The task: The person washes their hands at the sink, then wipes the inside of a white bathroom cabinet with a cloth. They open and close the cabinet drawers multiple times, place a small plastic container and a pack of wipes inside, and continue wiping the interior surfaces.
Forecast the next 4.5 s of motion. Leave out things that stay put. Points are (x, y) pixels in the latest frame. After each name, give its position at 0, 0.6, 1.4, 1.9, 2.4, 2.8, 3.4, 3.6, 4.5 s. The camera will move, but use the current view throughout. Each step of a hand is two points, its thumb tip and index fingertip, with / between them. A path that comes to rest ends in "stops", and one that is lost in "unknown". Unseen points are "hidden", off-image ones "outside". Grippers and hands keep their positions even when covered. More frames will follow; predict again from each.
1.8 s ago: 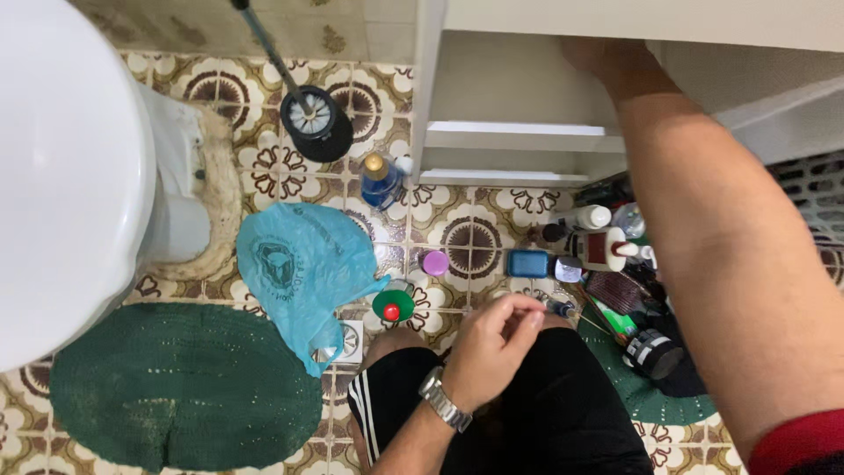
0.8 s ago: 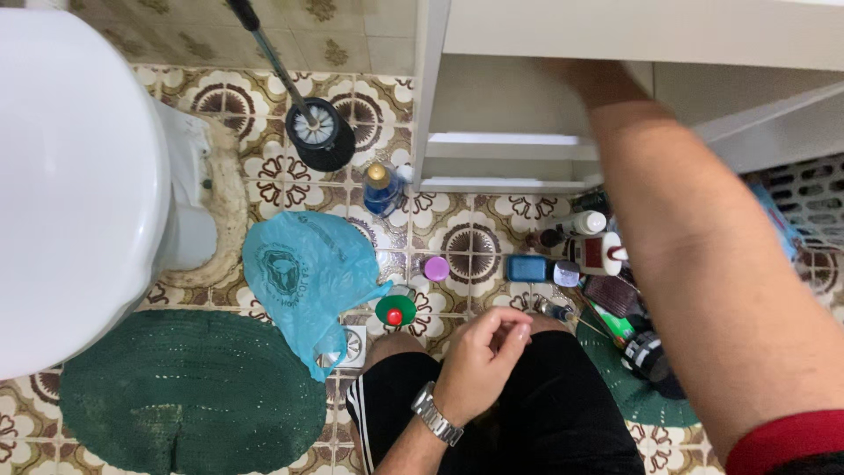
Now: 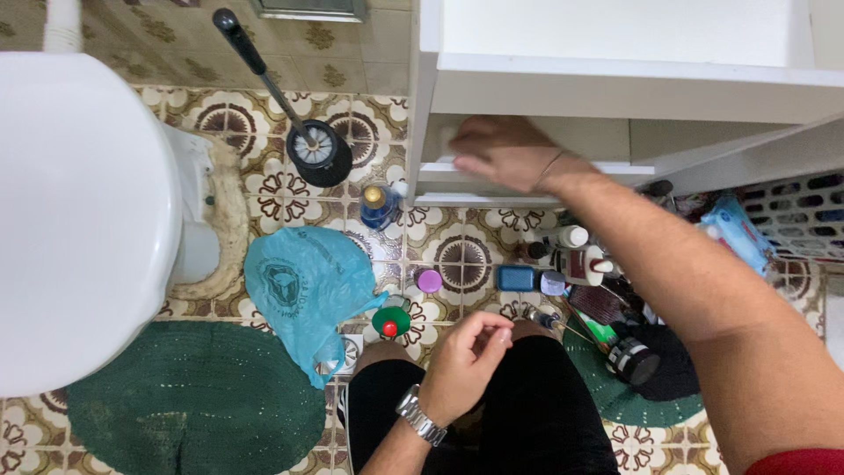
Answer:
left hand: (506, 334)/(507, 328) (495, 343)/(498, 338) (493, 329)/(493, 325) (499, 323)/(501, 318) (502, 334)/(505, 329) (517, 349)/(520, 344) (507, 349)/(510, 343) (505, 346)/(508, 341) (497, 356)/(498, 350)

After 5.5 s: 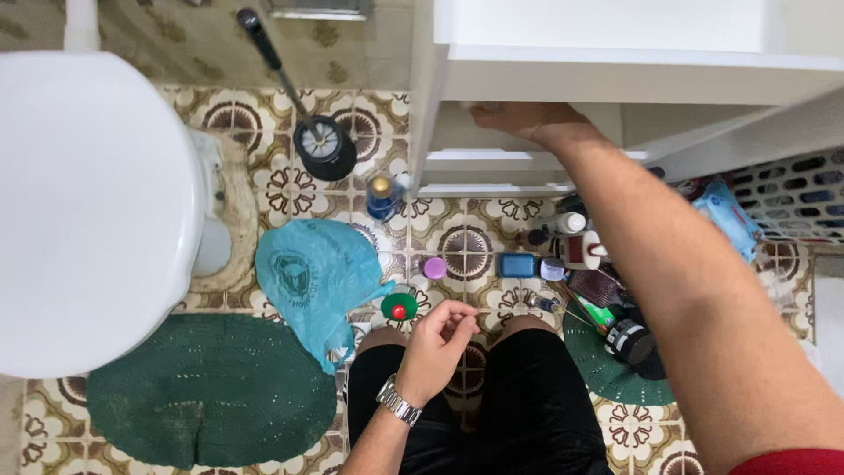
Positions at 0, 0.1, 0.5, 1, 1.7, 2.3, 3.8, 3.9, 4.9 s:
white sponge: hidden hidden (548, 226) (563, 240) (539, 227) (504, 248) hidden hidden hidden
left hand: (471, 321)/(474, 314) (478, 320)/(480, 314) (488, 231)/(485, 222) (522, 156)/(515, 127) (506, 202)/(505, 193) (491, 253)/(496, 254) (474, 264)/(477, 256) (475, 269)/(477, 259) (489, 326)/(491, 312)
right hand: (478, 109)/(479, 85) (507, 91)/(507, 84) (580, 214)/(552, 196) (594, 233)/(569, 219) (561, 218)/(544, 208) (498, 248)/(495, 235) (446, 153)/(454, 135) (468, 139)/(478, 122) (450, 187)/(468, 179)

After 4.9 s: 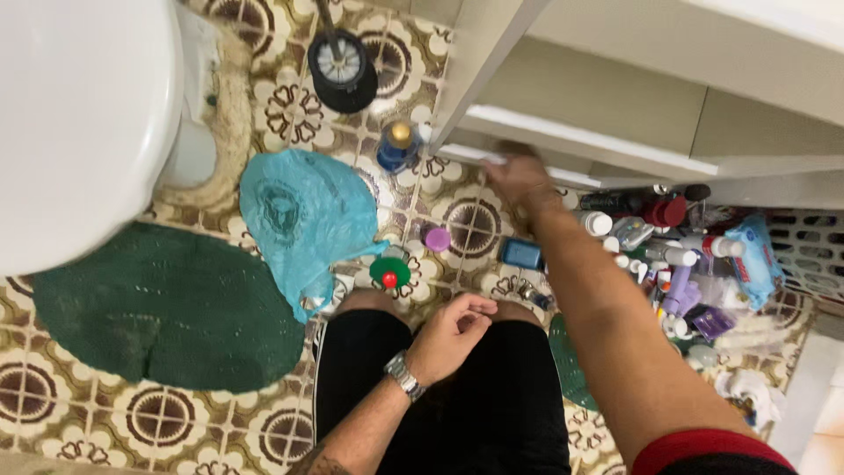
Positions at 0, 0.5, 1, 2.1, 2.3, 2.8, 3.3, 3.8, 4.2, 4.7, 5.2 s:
left hand: (487, 321)/(492, 307) (506, 343)/(509, 329) (512, 333)/(520, 323) (506, 330)/(513, 315) (512, 335)/(518, 320) (497, 291)/(501, 282) (504, 290)/(509, 283) (489, 307)/(496, 300) stops
right hand: (478, 156)/(499, 151) (538, 130)/(556, 109) (538, 60)/(563, 36) (537, 157)/(543, 149) (504, 154)/(515, 143) (489, 128)/(503, 117) (528, 146)/(540, 138) (566, 64)/(581, 60) (488, 81)/(498, 67) (555, 126)/(567, 117) (491, 120)/(498, 102)

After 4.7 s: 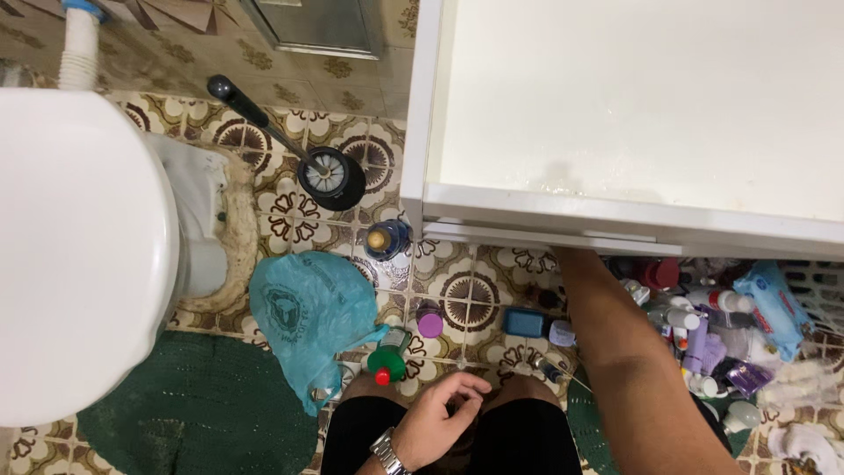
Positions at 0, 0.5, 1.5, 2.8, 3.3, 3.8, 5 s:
white cloth with colorful print: (803, 450) (803, 450) (803, 450) (803, 450) (797, 470) (813, 470) (650, 286)
left hand: (478, 401)/(483, 388) (478, 401)/(484, 385) outside outside unknown
right hand: (536, 194)/(546, 183) (470, 199)/(475, 183) (598, 432)/(563, 396) outside outside/(803, 472) outside outside/(738, 337)

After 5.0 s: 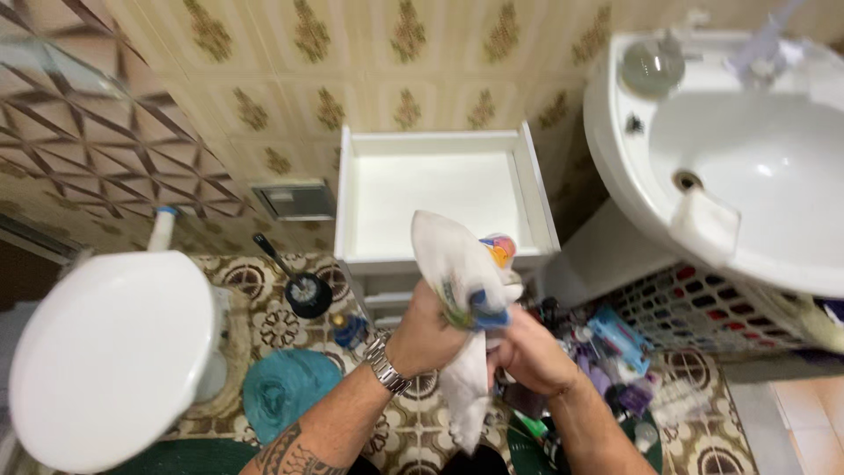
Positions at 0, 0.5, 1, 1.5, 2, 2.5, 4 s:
white cloth with colorful print: (464, 301) (463, 199) (424, 185) (486, 167) (434, 237) (399, 178) (481, 239)
left hand: (476, 315)/(488, 286) (410, 276)/(419, 257) (397, 289)/(406, 280) (398, 287)/(405, 282) (394, 283)/(399, 278) (387, 289)/(394, 288) (393, 291)/(397, 288)
right hand: (503, 312)/(474, 301) (484, 199)/(491, 176) (391, 194)/(405, 165) (481, 180)/(483, 171) (428, 259)/(408, 251) (375, 198)/(370, 185) (473, 251)/(489, 244)

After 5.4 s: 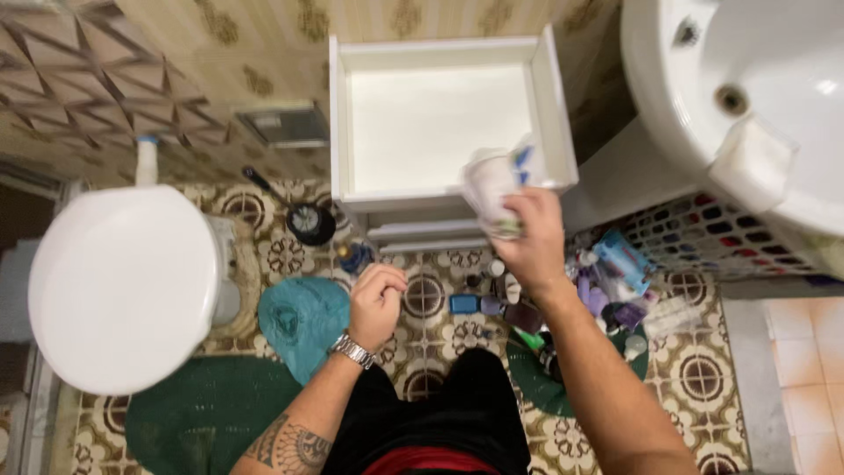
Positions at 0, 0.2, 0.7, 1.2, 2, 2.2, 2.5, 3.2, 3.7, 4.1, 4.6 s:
white cloth with colorful print: (500, 186) (488, 239) (470, 207) (463, 208) (450, 208) (408, 207) (404, 209) (393, 215) (385, 218) (444, 208) hidden
left hand: (391, 283)/(398, 287) (408, 309)/(417, 310) (414, 338)/(422, 338) (393, 342)/(399, 340) (410, 333)/(416, 332) (409, 344)/(416, 342) (406, 359)/(412, 357) (406, 349)/(412, 347) (401, 339)/(407, 338) stops
right hand: (487, 230)/(503, 210) (477, 264)/(491, 248) (464, 200)/(465, 182) (390, 170)/(392, 158) (429, 216)/(438, 206) (394, 218)/(392, 210) unknown

